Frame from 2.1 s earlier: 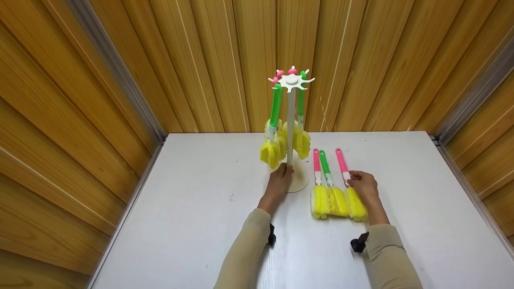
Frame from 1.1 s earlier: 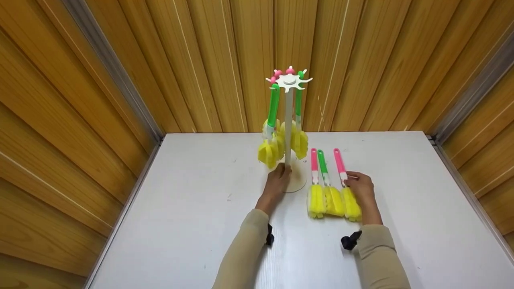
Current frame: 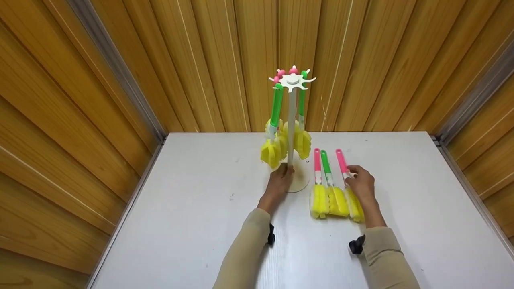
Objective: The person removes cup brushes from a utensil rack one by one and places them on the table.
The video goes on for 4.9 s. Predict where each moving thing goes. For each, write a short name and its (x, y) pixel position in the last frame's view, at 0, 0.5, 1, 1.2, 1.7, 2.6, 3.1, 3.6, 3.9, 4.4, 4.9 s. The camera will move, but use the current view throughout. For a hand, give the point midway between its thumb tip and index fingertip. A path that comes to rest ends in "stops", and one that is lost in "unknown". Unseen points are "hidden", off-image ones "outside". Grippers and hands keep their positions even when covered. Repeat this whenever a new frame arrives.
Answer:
right hand: (352, 174) (340, 160) (327, 146) (323, 141) (310, 130) (306, 120) stops

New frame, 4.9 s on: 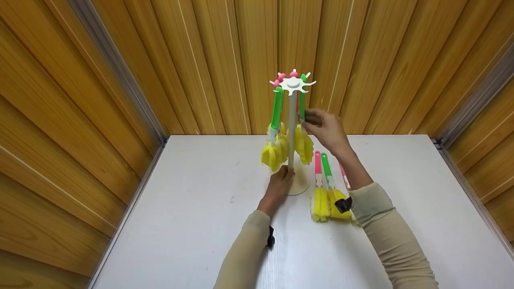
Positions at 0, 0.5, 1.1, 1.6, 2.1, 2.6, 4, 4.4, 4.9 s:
green-handled yellow sponge brush: (302, 122) (304, 122) (306, 121) (310, 120) (320, 117) (331, 125) (371, 160) (374, 166) (377, 171)
right hand: (306, 121) (307, 121) (311, 120) (314, 120) (324, 116) (335, 125) (375, 157) (377, 161) (379, 167)

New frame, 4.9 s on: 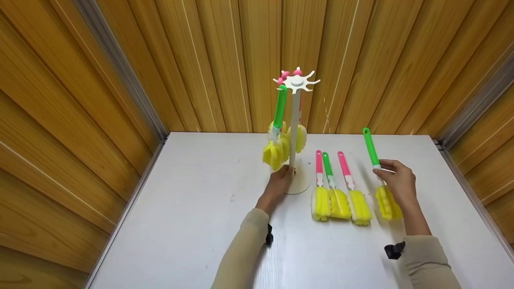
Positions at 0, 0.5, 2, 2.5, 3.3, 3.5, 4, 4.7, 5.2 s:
green-handled yellow sponge brush: (379, 172) (378, 177) (367, 182) (364, 187) stops
left hand: (297, 171) (297, 171) (301, 178) (299, 174) (299, 172) (299, 172) (292, 172) (259, 161) (258, 143)
right hand: (381, 167) (383, 170) (373, 177) (369, 177) (326, 179) (312, 177) (298, 174) (296, 178) (295, 177)

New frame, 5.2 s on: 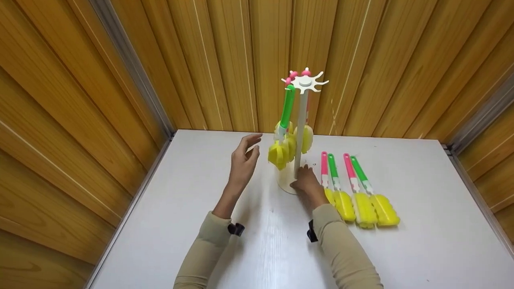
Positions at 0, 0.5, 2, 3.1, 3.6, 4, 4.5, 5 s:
green-handled yellow sponge brush: (283, 128) (283, 129) (282, 132) (282, 133) (283, 137) (285, 142) (272, 141) (258, 145)
left hand: (264, 143) (286, 133) (289, 135) (288, 135) (290, 140) (292, 143) (281, 143) (265, 148)

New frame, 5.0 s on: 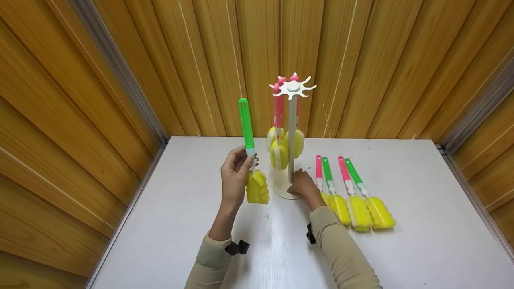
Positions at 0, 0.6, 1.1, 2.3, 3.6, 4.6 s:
green-handled yellow sponge brush: (251, 151) (248, 163) (252, 166) (261, 175) (265, 181) (266, 184)
left hand: (256, 155) (253, 166) (256, 167) (264, 174) (270, 178) (272, 177)

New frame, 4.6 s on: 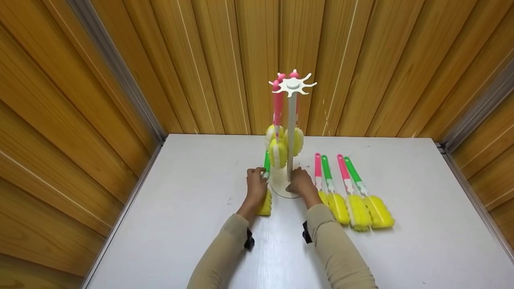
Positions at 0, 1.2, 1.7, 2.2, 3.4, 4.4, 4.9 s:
pink-handled yellow sponge brush: (277, 129) (277, 129) (277, 129) (277, 128) (272, 133) (269, 136) (269, 137)
left hand: (270, 175) (266, 141) (281, 132) (282, 126) (277, 136) (274, 139) (275, 140)

